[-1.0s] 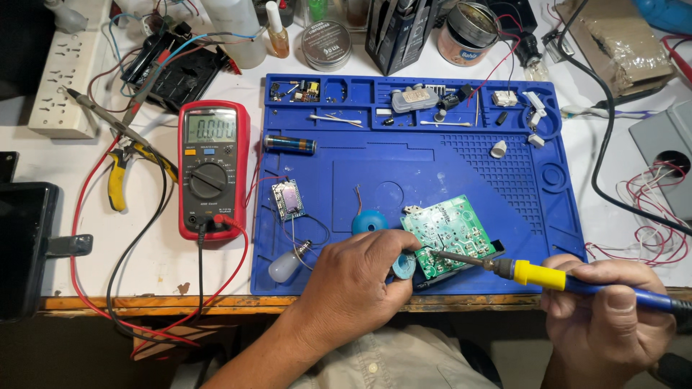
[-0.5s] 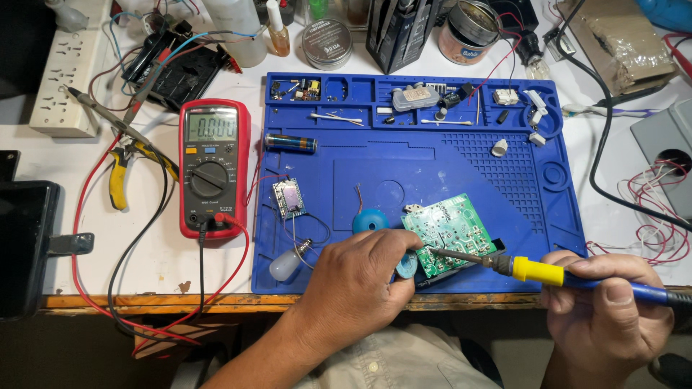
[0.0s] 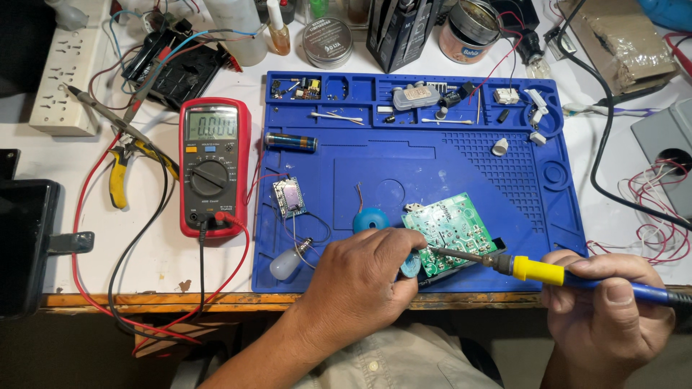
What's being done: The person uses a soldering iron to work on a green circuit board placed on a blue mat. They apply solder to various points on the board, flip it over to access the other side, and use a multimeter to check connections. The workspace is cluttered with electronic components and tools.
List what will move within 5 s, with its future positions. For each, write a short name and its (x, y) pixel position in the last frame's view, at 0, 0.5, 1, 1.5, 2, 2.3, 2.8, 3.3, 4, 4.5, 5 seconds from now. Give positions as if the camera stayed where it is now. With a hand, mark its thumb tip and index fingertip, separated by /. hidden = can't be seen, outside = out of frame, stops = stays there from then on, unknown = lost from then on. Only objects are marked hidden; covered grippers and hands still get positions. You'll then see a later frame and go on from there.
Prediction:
yellow and blue soldering iron: (550, 274) (552, 275) (551, 274) (552, 274) (551, 277) (556, 277) (562, 277) (558, 277) (567, 258) (578, 252) (598, 257)
small teal solder spool: (410, 264) (415, 264) (416, 264) (417, 262) (419, 262) (418, 262) (406, 260) (389, 244) (366, 194) (352, 166) (352, 166)
green circuit board: (450, 234) (450, 234) (450, 234) (450, 234) (450, 234) (450, 234) (450, 234) (450, 234) (450, 234) (456, 237) (470, 255)
left hand: (398, 278)/(417, 245) (400, 278)/(422, 246) (401, 277)/(423, 245) (402, 275)/(420, 245) (405, 274)/(423, 243) (405, 275)/(422, 244) (396, 272)/(411, 239) (398, 253)/(397, 221) (367, 185)/(354, 147) (437, 273)/(423, 271) (443, 297)/(430, 280)
right hand: (614, 287)/(581, 275) (615, 288)/(581, 276) (616, 288)/(582, 276) (615, 287)/(583, 277) (615, 290)/(583, 277) (620, 295)/(589, 281) (628, 296)/(593, 280) (628, 295)/(592, 278) (641, 275)/(598, 261) (651, 278)/(610, 253) (670, 284)/(628, 259)

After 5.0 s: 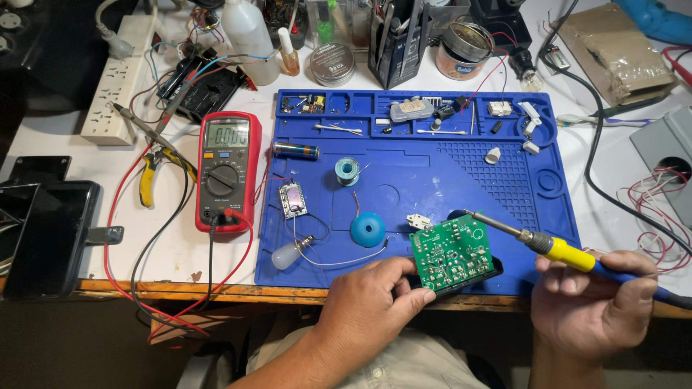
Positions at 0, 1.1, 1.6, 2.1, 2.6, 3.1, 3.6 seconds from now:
green circuit board: (452, 254) (450, 250) (450, 249) (449, 249) (448, 247) (438, 237) (434, 237)
left hand: (428, 296)/(418, 280) (426, 291)/(417, 276) (425, 290)/(418, 273) (426, 290)/(418, 274) (423, 288)/(415, 277) (415, 274)/(409, 273) (413, 291)/(405, 269)
right hand: (650, 285)/(611, 262) (648, 287)/(606, 262) (647, 285)/(605, 261) (647, 285)/(606, 262) (645, 284)/(605, 260) (643, 285)/(607, 261) (637, 276)/(602, 257)

